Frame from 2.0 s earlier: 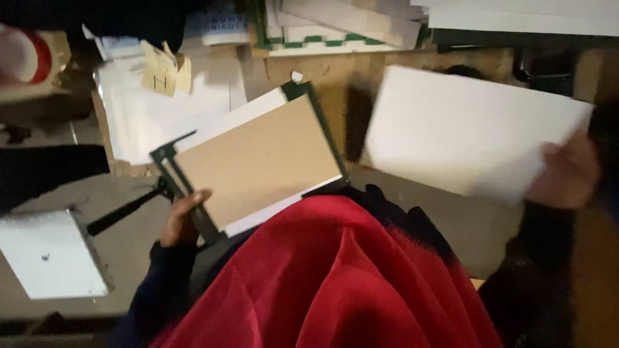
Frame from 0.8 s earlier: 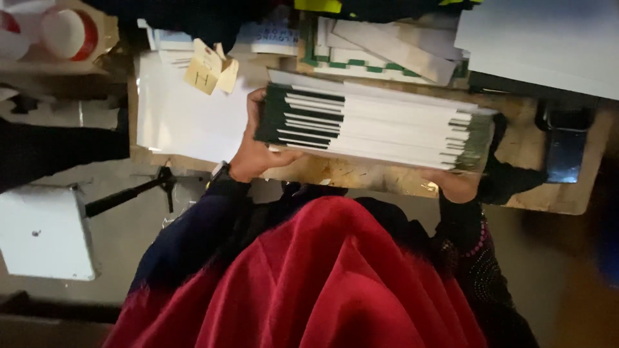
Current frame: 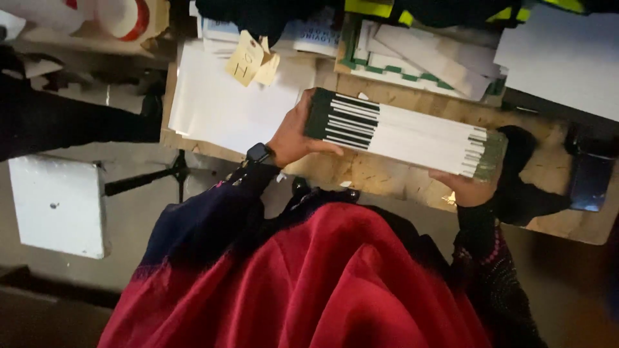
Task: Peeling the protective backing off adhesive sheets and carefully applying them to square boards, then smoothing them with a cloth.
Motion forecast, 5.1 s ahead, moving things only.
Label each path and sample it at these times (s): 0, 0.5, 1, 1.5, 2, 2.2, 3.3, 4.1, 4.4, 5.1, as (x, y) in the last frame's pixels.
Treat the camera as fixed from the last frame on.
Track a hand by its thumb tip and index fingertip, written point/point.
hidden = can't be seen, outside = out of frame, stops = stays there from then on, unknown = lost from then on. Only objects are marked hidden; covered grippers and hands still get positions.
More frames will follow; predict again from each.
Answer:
stack of green-edged brown boards: (404, 137) (379, 149) (381, 144) stops
glossy white adhesive sheet: hidden hidden hidden hidden hidden hidden (78, 136) (394, 158) (398, 143) (397, 140)
left hand: (344, 154)/(327, 89) (348, 127)/(315, 110) (340, 120)/(303, 94) (115, 181)/(89, 155) outside outside outside (328, 110)/(322, 115) (333, 96)/(317, 88) (334, 90)/(308, 78)
right hand: (424, 164)/(463, 135) (413, 132)/(430, 132) (431, 128)/(458, 120) (294, 169)/(295, 134) (105, 201)/(86, 186) (89, 198)/(75, 187) (178, 136)/(178, 135) (465, 147)/(471, 148) (459, 135)/(473, 150) (455, 132)/(468, 149)

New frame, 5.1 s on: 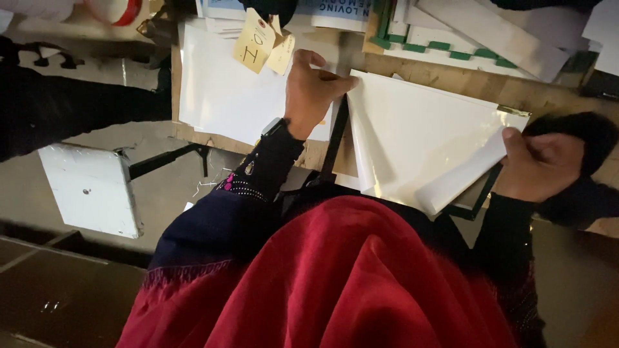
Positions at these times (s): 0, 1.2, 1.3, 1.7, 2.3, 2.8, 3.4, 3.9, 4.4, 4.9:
glossy white adhesive sheet: (430, 140) (412, 139) (412, 139) (414, 142) (423, 141) (418, 142) stops
black cloth: (585, 169) (585, 169) (585, 169) (585, 169) (585, 169) (585, 169) (585, 169) (585, 169) (585, 169) (567, 171)
left hand: (355, 82)/(322, 68) (364, 82)/(339, 63) (363, 82)/(338, 63) (357, 84)/(330, 68) (359, 82)/(330, 67) (356, 83)/(350, 73) (330, 172)/(355, 89) (413, 155)/(431, 122) (384, 179)/(364, 118) (327, 173)/(315, 146)
right hand: (505, 126)/(520, 149) (513, 124)/(533, 141) (513, 124)/(532, 140) (508, 127)/(525, 145) (510, 123)/(529, 144) (515, 127)/(521, 137) (458, 228)/(510, 139) (420, 148)/(445, 120) (468, 187)/(526, 168) (535, 184)/(554, 180)

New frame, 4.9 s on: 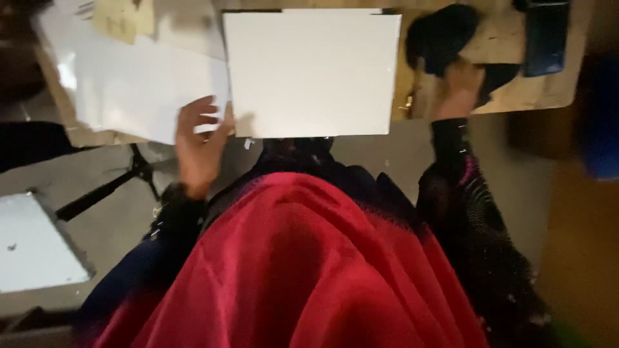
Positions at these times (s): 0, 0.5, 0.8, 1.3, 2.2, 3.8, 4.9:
black cloth: (453, 53) (314, 89) (258, 46) (183, 20) (381, 27) (343, 51) (367, 54)
left hand: (230, 122)/(206, 97) (239, 128)/(221, 115) (233, 130)/(206, 114) (229, 136)/(206, 115) (243, 65)/(225, 19) (246, 49)/(228, 2) (242, 62)/(227, 17)
right hand: (432, 76)/(443, 65) (279, 137)/(294, 125) (229, 89)/(210, 72) (179, 16)/outside (356, 37)/(347, 16) (331, 55)/(312, 30) (337, 50)/(338, 12)

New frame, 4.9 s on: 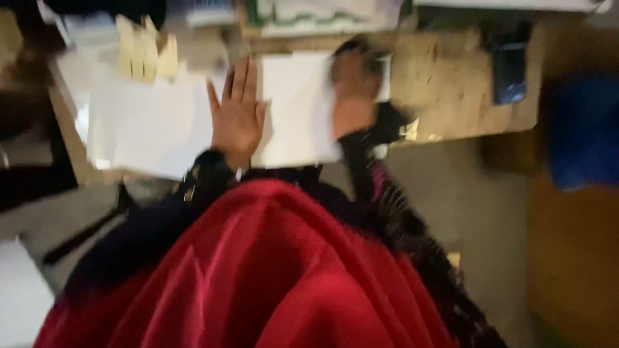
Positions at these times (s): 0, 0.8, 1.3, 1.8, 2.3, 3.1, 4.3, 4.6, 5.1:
black cloth: (368, 87) (346, 124) (431, 156) (303, 136) (426, 157) (277, 117) (362, 92) (285, 114) (445, 154)
left hand: (266, 97)/(254, 60) (271, 95)/(258, 60) (265, 97)/(248, 60) (251, 96)/(242, 65) (244, 99)/(237, 61) (225, 93)/(234, 51) (251, 107)/(247, 51) (252, 107)/(252, 52) (251, 112)/(244, 57)
right hand: (342, 85)/(342, 54) (332, 107)/(325, 89) (423, 138)/(424, 129) (271, 192)/(255, 156) (407, 160)/(409, 167) (267, 150)/(255, 124) (370, 81)/(355, 53) (284, 135)/(276, 114) (455, 136)/(474, 128)

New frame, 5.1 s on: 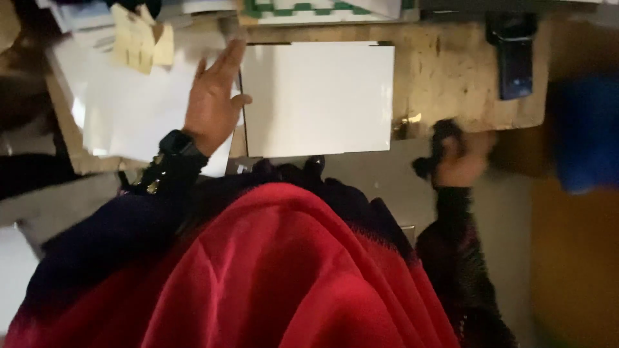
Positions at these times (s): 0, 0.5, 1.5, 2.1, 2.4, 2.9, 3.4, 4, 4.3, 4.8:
stack of green-edged brown boards: hidden (319, 92) (310, 97) (295, 110) (191, 142) (299, 88) (315, 59) (323, 81) (325, 78) (320, 78)
glossy white adhesive sheet: (319, 99) (319, 99) (355, 89) (421, 77) (407, 88) hidden hidden hidden hidden hidden
black cloth: (443, 150) (464, 49) stops
left hand: (248, 95)/(241, 36) (260, 135)/(261, 102) (279, 76)/(252, 97) (250, 129)/(236, 120) (131, 179)/(130, 162) (242, 103)/(227, 89) (262, 105)/(232, 58) (264, 103)/(234, 57) (271, 83)/(233, 76) (272, 85)/(227, 74)
right hand: (455, 133)/(474, 124) (392, 92)/(405, 80) (421, 91)/(417, 85) (483, 97)/(476, 90) (472, 89)/(459, 84) (371, 61)/(371, 61) (373, 103)/(375, 75) (360, 94)/(369, 64) (356, 82)/(372, 63) (353, 80)/(376, 69)

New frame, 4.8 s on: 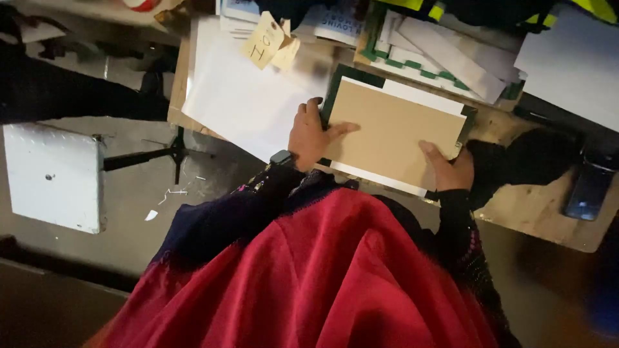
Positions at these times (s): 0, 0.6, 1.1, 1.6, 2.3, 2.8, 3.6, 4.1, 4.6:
glossy white adhesive sheet: hidden hidden hidden hidden outside (57, 101) (245, 141) (413, 143) (418, 113)
left hand: (355, 125)/(319, 101) (223, 133)/(214, 118) (56, 151)/(43, 153) outside outside outside (154, 112)/(120, 92) (345, 92)/(338, 91) (351, 75)/(325, 63)
right hand: (424, 146)/(447, 144) (478, 144)/(482, 140) (450, 111)/(457, 107) (262, 159)/(255, 155) (119, 158)/(106, 145) (133, 122)/(116, 121) (362, 142)/(363, 128) (473, 139)/(490, 148) (469, 113)/(494, 149)

